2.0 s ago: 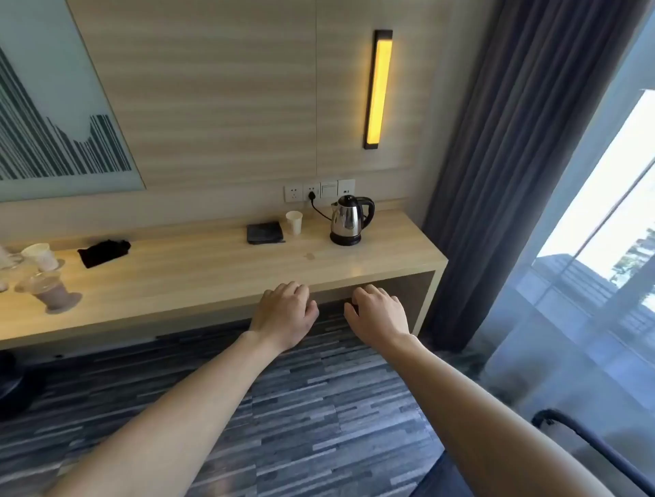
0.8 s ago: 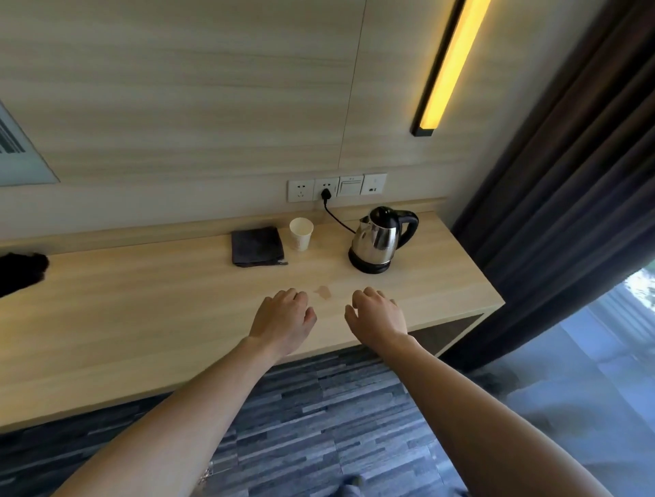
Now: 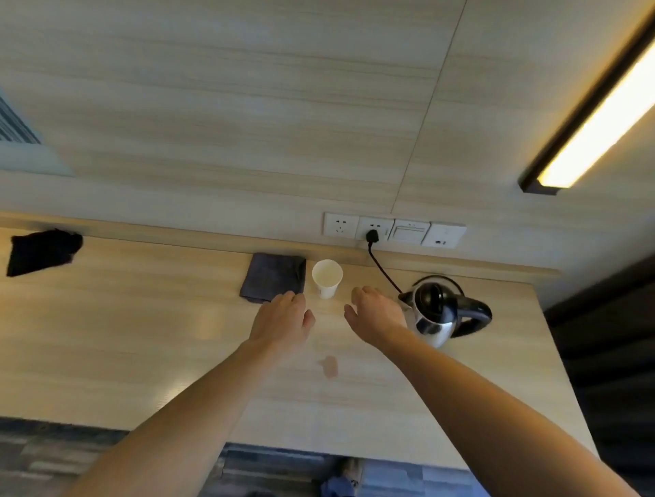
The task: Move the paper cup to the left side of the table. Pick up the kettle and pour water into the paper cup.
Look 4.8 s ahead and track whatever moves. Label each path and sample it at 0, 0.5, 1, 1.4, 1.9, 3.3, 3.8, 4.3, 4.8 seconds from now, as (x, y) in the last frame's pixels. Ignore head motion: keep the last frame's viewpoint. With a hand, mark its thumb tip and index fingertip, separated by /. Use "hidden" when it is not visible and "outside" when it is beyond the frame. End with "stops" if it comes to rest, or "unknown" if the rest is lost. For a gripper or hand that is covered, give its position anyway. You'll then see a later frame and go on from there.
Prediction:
white paper cup: (327, 278) (327, 278) (329, 286) (322, 318) stops
steel electric kettle with black handle: (434, 313) (434, 313) (434, 313) (434, 313) (434, 313) (412, 314) (377, 321) (380, 329) (384, 331)
left hand: (306, 308)/(298, 314) (318, 293)/(311, 271) (323, 301)/(321, 272) (317, 334)/(315, 299) (316, 339)/(311, 296) (434, 339)/(397, 302) (391, 341)/(359, 314) (377, 348)/(358, 333) (378, 350)/(361, 340)
right hand: (347, 304)/(356, 303) (338, 290)/(345, 261) (332, 299)/(336, 276) (324, 334)/(332, 307) (327, 339)/(342, 303) (435, 313)/(428, 285) (369, 309)/(379, 299) (349, 312)/(367, 297) (349, 315)/(367, 295)

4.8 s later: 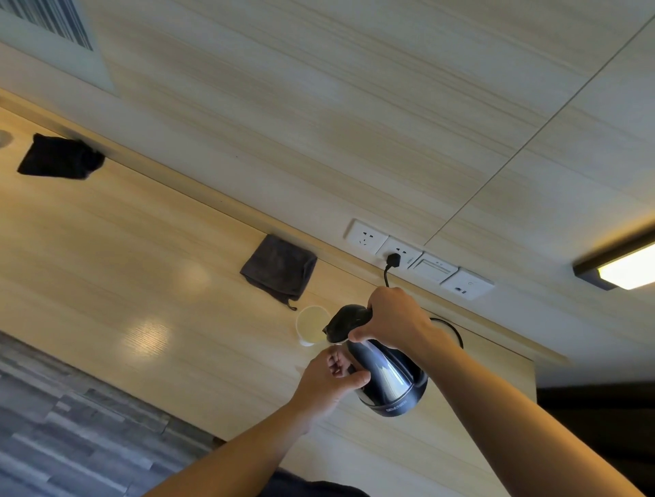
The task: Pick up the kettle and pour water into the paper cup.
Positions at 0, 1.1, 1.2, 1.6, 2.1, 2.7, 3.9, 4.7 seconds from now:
steel electric kettle with black handle: (377, 363) (379, 359) (378, 359) (380, 357) (380, 356) (379, 358) (418, 358) (418, 366)
left hand: (366, 383)/(352, 367) (369, 374)/(355, 367) (369, 372)/(354, 367) (370, 369)/(353, 368) (368, 367)/(353, 367) (368, 370)/(353, 367) (424, 388)/(409, 349) (428, 400)/(409, 357)
right hand: (348, 337)/(374, 323) (344, 330)/(367, 311) (342, 330)/(365, 311) (344, 327)/(366, 307) (344, 326)/(365, 306) (343, 330)/(365, 309) (452, 377)/(459, 347) (453, 385)/(462, 355)

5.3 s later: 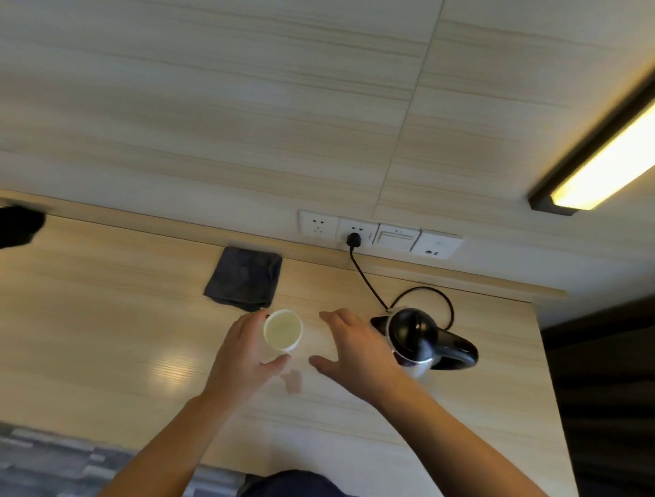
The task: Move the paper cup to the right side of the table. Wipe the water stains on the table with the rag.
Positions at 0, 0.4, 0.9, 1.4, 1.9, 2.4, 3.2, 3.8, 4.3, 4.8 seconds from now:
white paper cup: (283, 331) (287, 333) (293, 313) (305, 268) stops
dark grey folded rag: (244, 278) (244, 278) (244, 278) (244, 278) (244, 278) (243, 276) (251, 323) (234, 417) (241, 453) (305, 323)
left hand: (290, 360)/(273, 314) (282, 357)/(279, 313) (287, 330)/(287, 295) (299, 283)/(302, 252) (289, 287)/(288, 257) (195, 341)/(189, 314) (193, 339)/(189, 311) (194, 340)/(190, 310) (229, 358)/(230, 328) (231, 358)/(231, 329)
right hand: (309, 354)/(320, 305) (285, 356)/(300, 318) (290, 331)/(303, 305) (304, 286)/(315, 258) (317, 287)/(318, 257) (224, 281)/(232, 255) (215, 337)/(225, 305) (191, 440)/(206, 398) (234, 435)/(221, 460) (272, 326)/(283, 301)

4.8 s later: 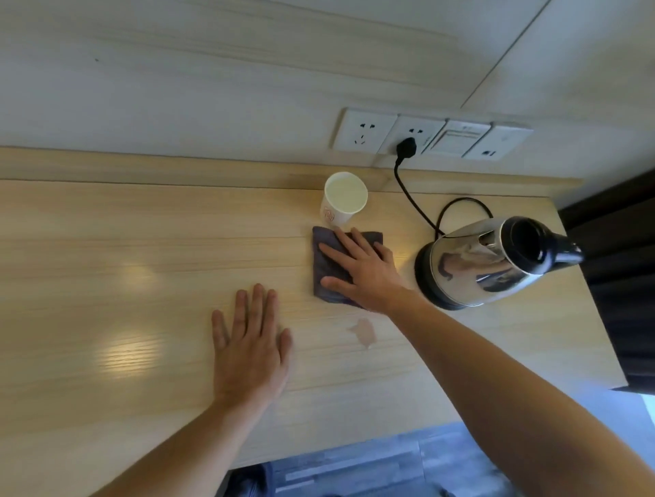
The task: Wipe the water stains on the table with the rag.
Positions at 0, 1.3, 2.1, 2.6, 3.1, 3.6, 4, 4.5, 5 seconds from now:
dark grey folded rag: (346, 264) (367, 393) (395, 275) (374, 267) (412, 346) (464, 428) (511, 310) (497, 316) (444, 377)
left hand: (285, 327)/(268, 292) (308, 354)/(295, 314) (349, 336)/(334, 299) (349, 335)/(334, 299) (347, 335)/(332, 299) (402, 346)/(388, 308) stops
right hand: (324, 276)/(323, 244) (363, 433)/(352, 396) (403, 269)/(394, 274) (355, 289)/(357, 252) (403, 376)/(398, 339) (484, 428)/(475, 441) (514, 315)/(506, 296) (478, 330)/(489, 298) (425, 408)/(435, 363)

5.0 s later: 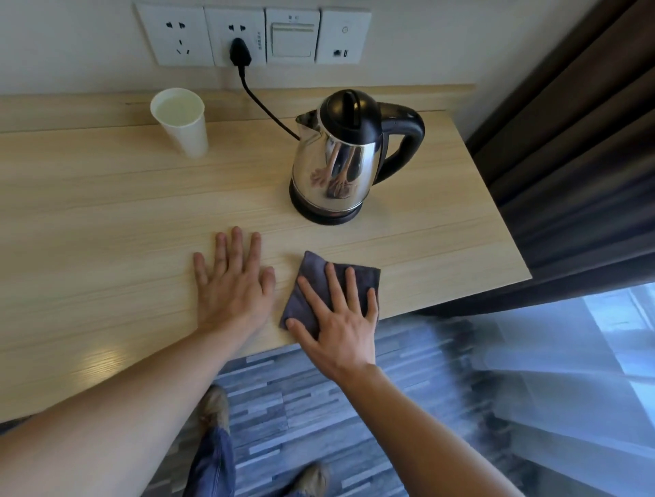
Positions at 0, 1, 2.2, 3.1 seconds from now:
dark grey folded rag: (330, 294) (56, 291) (100, 157) (104, 149)
left hand: (266, 264)/(253, 231) (29, 243)/(102, 254) (35, 123)/(51, 140) (59, 153)/(34, 136)
right hand: (292, 318)/(304, 275) (57, 279)/(130, 228) (139, 142)/(142, 140) (122, 183)/(139, 146)

